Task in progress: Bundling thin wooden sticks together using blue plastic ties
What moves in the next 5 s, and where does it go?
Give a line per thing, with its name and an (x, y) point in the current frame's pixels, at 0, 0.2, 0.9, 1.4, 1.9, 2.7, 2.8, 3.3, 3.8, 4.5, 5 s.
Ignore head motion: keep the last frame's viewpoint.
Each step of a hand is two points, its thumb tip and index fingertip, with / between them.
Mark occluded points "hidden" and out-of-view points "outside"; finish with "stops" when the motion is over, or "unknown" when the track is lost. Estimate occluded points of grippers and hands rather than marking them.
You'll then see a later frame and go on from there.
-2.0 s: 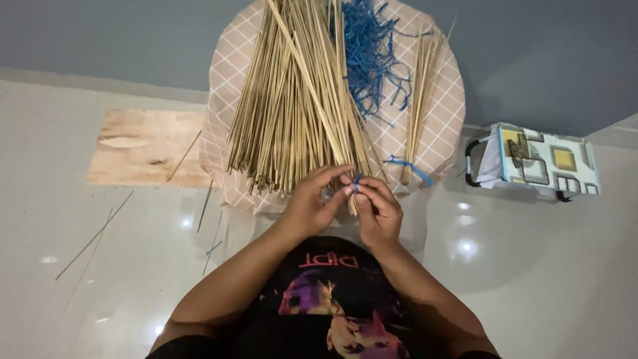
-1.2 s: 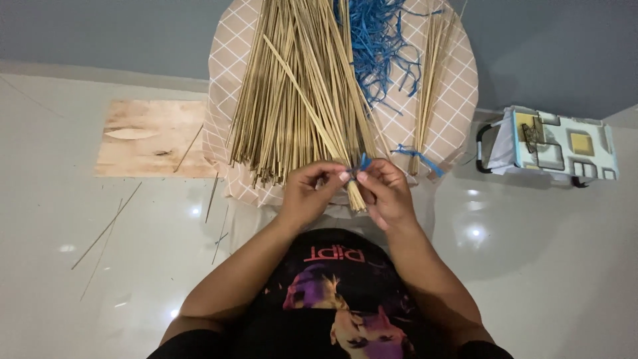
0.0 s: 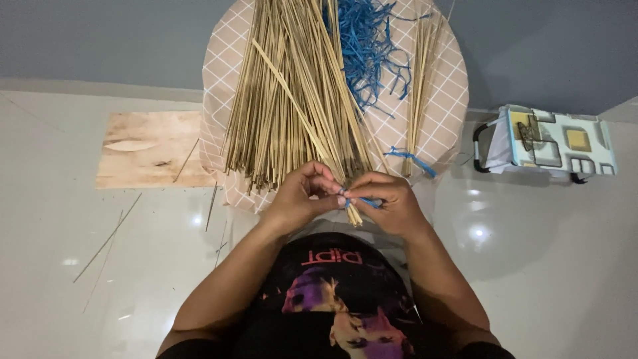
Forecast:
bundle of thin wooden sticks: (304, 128) (307, 128) (300, 116) (308, 127) (311, 129) (310, 121) (309, 117) (489, 58) (426, 94) (420, 95) (420, 95)
blue plastic tie: (351, 198) (353, 200) (357, 195) (353, 194) (345, 183) (346, 178) (348, 183) (459, 148) (430, 147) stops
left hand: (348, 205)/(334, 181) (350, 204)/(336, 183) (337, 195)/(344, 194) (344, 194)/(350, 182) (332, 177)/(333, 175) (331, 180)/(334, 184) (335, 184)/(341, 188) (255, 154)/(260, 159) (234, 140)/(228, 137) (231, 136)/(228, 137) (227, 145)/(225, 151)
right hand: (351, 201)/(348, 198) (351, 203)/(352, 199) (350, 192)/(343, 186) (350, 189)/(347, 184) (352, 183)/(348, 179) (358, 182)/(358, 162) (348, 192)/(348, 172) (440, 162)/(457, 139) (421, 160)/(427, 147) (472, 175)/(478, 163) (459, 176)/(465, 163)

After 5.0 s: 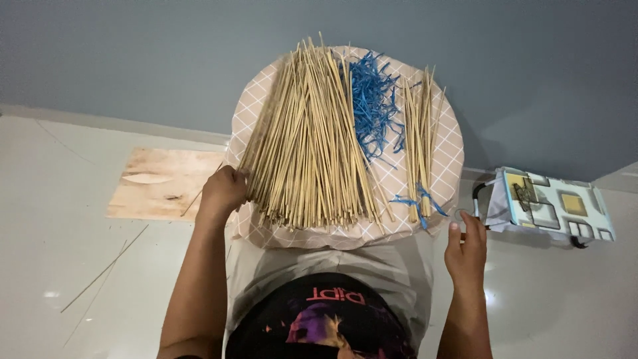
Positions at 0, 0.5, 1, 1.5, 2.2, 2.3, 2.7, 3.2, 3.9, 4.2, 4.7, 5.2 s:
bundle of thin wooden sticks: (265, 130) (252, 124) (243, 75) (364, 102) (419, 115) (414, 115) (387, 115) (417, 122) (433, 116) (440, 122) (456, 123) (480, 106)
left hand: (243, 179)/(239, 185) (240, 175)/(237, 182) (227, 162)/(230, 173) (320, 192)/(322, 197) (344, 209)/(347, 217) (341, 208)/(345, 217) (334, 202)/(336, 214) (342, 208)/(345, 215) (349, 217)/(357, 215) (340, 210)/(347, 200) (357, 227)/(354, 204) (229, 164)/(222, 169)
right hand: (455, 223)/(460, 211) (456, 225)/(461, 213) (492, 237)/(488, 237) (337, 202)/(331, 186) (356, 193)/(354, 198) (354, 193)/(352, 199) (383, 187)/(375, 187) (361, 192)/(360, 197) (364, 195)/(362, 196) (379, 192)/(371, 197) (388, 185)/(376, 193) (417, 136)/(403, 158)

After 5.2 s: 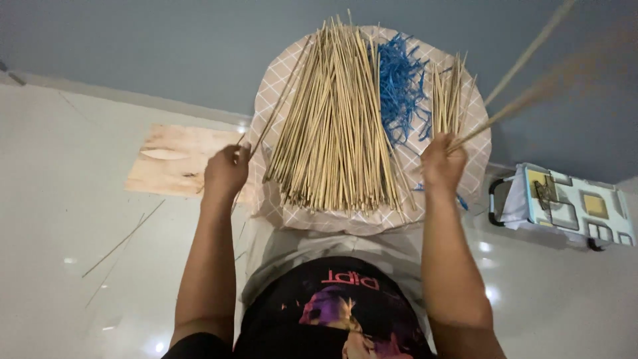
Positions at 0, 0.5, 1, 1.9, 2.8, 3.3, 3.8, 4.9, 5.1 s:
bundle of thin wooden sticks: (518, 103) (462, 87) (442, 88) (523, 107) (462, 101) (461, 102) (481, 106) (516, 116) (531, 148)
left hand: (249, 147)/(241, 152) (259, 163)/(259, 168) (248, 160)/(255, 156) (259, 149)/(254, 160) (258, 167)/(259, 172) (247, 160)/(251, 166) (351, 188)/(355, 191) (362, 201)/(370, 203) (350, 191)/(358, 193)
right hand: (446, 131)/(428, 152) (421, 141)/(415, 162) (414, 144)/(407, 165) (458, 132)/(438, 151) (420, 152)/(407, 169) (419, 153)/(407, 171) (380, 172)/(375, 170) (385, 179)/(377, 185) (401, 175)/(387, 181)

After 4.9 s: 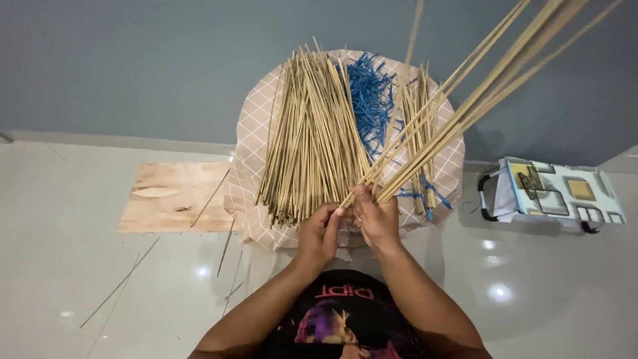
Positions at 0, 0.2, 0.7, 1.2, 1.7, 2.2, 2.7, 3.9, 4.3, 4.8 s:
bundle of thin wooden sticks: (469, 110) (488, 138) (499, 136) (426, 93) (226, 112) (215, 130) (200, 154) (171, 164) (200, 167) (177, 166)
left hand: (339, 210)/(348, 211) (327, 201)/(336, 202) (365, 239)/(364, 224) (358, 236)/(360, 225) (302, 160)/(306, 191) (294, 161)/(304, 186) (296, 172)/(301, 196) (294, 187)/(301, 219) (314, 191)/(310, 212) (319, 212)/(308, 237)
right hand: (360, 185)/(354, 193) (373, 180)/(362, 187) (398, 173)/(398, 169) (391, 164)/(391, 190) (324, 242)/(331, 219) (336, 224)/(335, 222) (330, 222)/(328, 217) (335, 239)/(326, 236) (335, 237)/(342, 245) (333, 246)/(329, 257)

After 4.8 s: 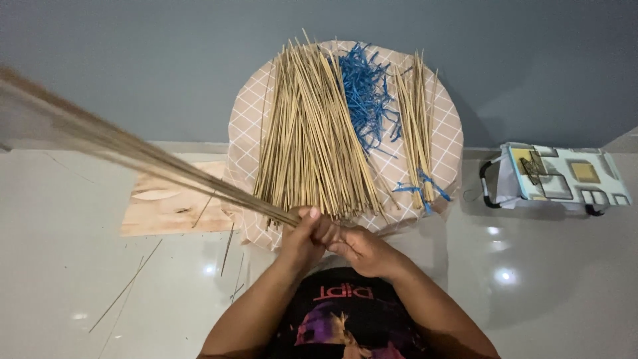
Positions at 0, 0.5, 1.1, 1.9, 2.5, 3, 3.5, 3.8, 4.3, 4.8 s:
bundle of thin wooden sticks: (169, 168) (174, 182) (197, 177) (220, 248) (217, 233) (254, 194) (277, 214) (279, 221) (268, 250) (273, 232)
blue plastic tie: hidden hidden hidden hidden (365, 90) (374, 73) (364, 165) (376, 192) (380, 221) (366, 217)
left hand: (316, 208)/(306, 232) (328, 208)/(327, 234) (294, 210)/(304, 241) (326, 238)/(318, 227) (286, 189)/(281, 191) (307, 161)/(307, 172) (354, 167)/(369, 143) (358, 190)/(374, 174) (361, 227)/(373, 206) (347, 217)/(365, 201)
right hand: (332, 241)/(329, 252) (360, 204)/(337, 211) (329, 245)/(346, 263) (341, 228)/(340, 218) (365, 93)/(365, 95) (379, 68)/(375, 64) (363, 182)/(356, 180) (396, 206)/(388, 199) (384, 194)/(381, 190) (392, 220)/(381, 217)

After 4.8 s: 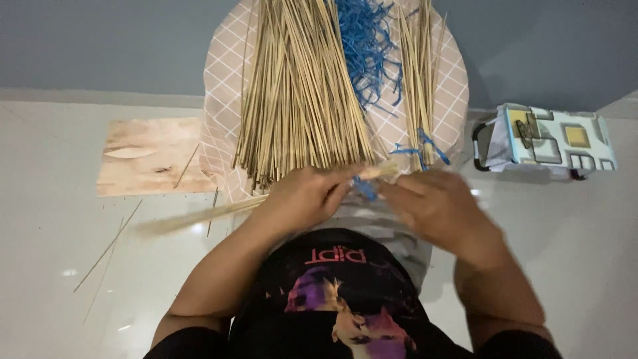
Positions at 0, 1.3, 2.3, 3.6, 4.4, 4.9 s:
bundle of thin wooden sticks: (261, 201) (319, 102) (334, 107) (341, 114) (343, 113) (345, 104)
blue plastic tie: (364, 186) (370, 197) (351, 170) (351, 179) (353, 183) (359, 169)
left hand: (343, 187)/(363, 169) (367, 199)/(380, 191) (348, 171)/(349, 165) (349, 187)/(341, 172) (346, 183)/(352, 181) (324, 169)/(330, 166)
right hand: (392, 191)/(380, 187) (364, 193)/(361, 205) (354, 178)/(363, 149) (353, 186)/(351, 168) (362, 175)/(353, 173) (384, 166)/(384, 165)

